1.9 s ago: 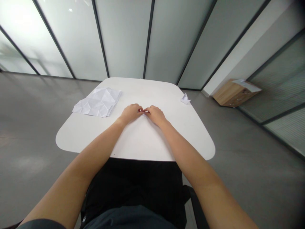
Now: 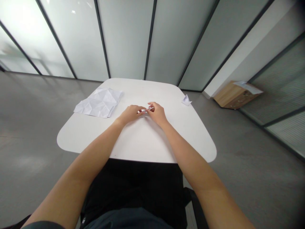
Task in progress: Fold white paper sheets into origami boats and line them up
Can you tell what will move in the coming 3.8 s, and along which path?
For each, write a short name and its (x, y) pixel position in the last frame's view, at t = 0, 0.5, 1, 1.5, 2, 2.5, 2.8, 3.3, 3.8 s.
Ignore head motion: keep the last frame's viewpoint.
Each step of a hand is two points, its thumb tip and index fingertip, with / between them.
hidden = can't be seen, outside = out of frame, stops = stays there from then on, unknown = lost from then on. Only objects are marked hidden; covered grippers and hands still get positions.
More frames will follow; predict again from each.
right hand: (147, 110)/(147, 104) (148, 108)/(146, 102) (149, 110)/(145, 102) (146, 110)/(146, 102) (149, 113)/(145, 111) (150, 113)/(144, 113) (148, 114)/(144, 112) (146, 117)/(145, 108) (146, 117)/(145, 107)

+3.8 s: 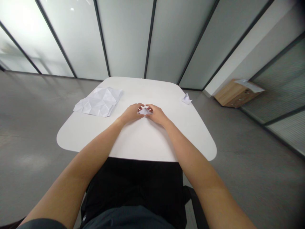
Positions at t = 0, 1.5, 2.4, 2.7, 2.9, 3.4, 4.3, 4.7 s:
white origami paper boat: (145, 111) (145, 107) (144, 112) (144, 113) (144, 113) (144, 112) (161, 102) (178, 99)
left hand: (143, 115)/(144, 107) (140, 102)/(139, 102) (142, 113)/(143, 110) (141, 113)/(141, 112) (142, 112)/(141, 112) (140, 111)/(140, 110) (139, 107)/(140, 106) (139, 109)/(141, 109)
right hand: (146, 116)/(144, 106) (151, 106)/(149, 104) (150, 110)/(146, 110) (149, 111)/(145, 110) (149, 111)/(145, 111) (149, 111)/(147, 110) (167, 103)/(165, 102) (184, 100)/(182, 98)

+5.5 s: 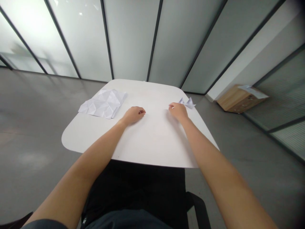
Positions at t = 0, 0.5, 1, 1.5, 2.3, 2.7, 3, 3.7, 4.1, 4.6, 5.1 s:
creased white paper sheet: (105, 104) (105, 104) (107, 103) (108, 104) (138, 113) (143, 116) (144, 116) (149, 117) (150, 116) stops
left hand: (144, 114)/(145, 114) (138, 109)/(139, 109) (120, 109)/(118, 99) (122, 108)/(124, 102) (151, 120)/(154, 120) (151, 120)/(156, 120) (139, 114)/(142, 112) (135, 112)/(136, 108) (135, 112)/(137, 106) (135, 113)/(136, 102) (135, 113)/(135, 102)
right hand: (171, 107)/(169, 106) (161, 114)/(161, 113) (161, 114)/(161, 113) (161, 114)/(161, 113) (159, 114)/(159, 110) (155, 117)/(154, 112) (157, 118)/(156, 112) (161, 119)/(161, 111) (162, 119)/(162, 108) (164, 115)/(169, 104) (165, 116)/(164, 113)

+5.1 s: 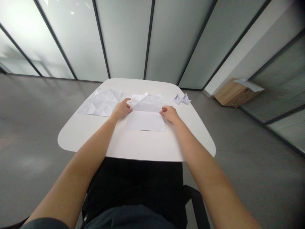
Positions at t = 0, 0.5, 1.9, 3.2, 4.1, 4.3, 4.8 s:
left hand: (131, 111)/(131, 100) (131, 110)/(130, 108) (145, 119)/(143, 115) (140, 117)/(132, 104) (134, 112)/(132, 95) (134, 113)/(134, 97) (138, 114)/(142, 111)
right hand: (161, 113)/(160, 110) (160, 112)/(161, 111) (152, 112)/(151, 111) (146, 120)/(147, 110) (149, 120)/(144, 112) (149, 119)/(143, 112) (147, 117)/(144, 113)

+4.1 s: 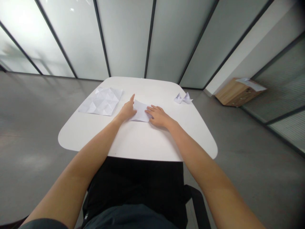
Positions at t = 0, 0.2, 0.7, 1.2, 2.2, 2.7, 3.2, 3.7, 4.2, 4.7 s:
left hand: (135, 112)/(133, 94) (134, 112)/(135, 96) (139, 114)/(143, 110) (141, 112)/(141, 112) (145, 114)/(145, 110) (145, 114)/(148, 111) (146, 114)/(147, 110) (144, 114)/(146, 109) (144, 113)/(145, 106) (145, 112)/(147, 110)
right hand: (150, 119)/(145, 111) (150, 118)/(144, 111) (148, 117)/(145, 112) (149, 114)/(146, 112) (148, 116)/(144, 114) (155, 113)/(160, 106) (155, 114)/(159, 105) (158, 113)/(156, 103) (157, 114)/(148, 110) (152, 113)/(148, 113)

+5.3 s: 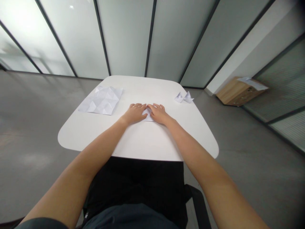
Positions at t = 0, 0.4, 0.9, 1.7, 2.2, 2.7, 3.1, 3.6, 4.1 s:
left hand: (146, 114)/(147, 107) (145, 114)/(146, 106) (145, 114)/(146, 106) (145, 120)/(145, 114) (138, 116)/(139, 114) (137, 111)/(135, 112) (142, 111)/(139, 111) (140, 111)/(140, 109) (135, 110)/(138, 109)
right hand: (151, 113)/(147, 105) (156, 113)/(151, 110) (164, 115)/(158, 115) (151, 120)/(151, 113) (153, 117)/(152, 114) (155, 114)/(153, 113) (153, 112)/(153, 112) (154, 112)/(153, 109) (160, 113)/(156, 108)

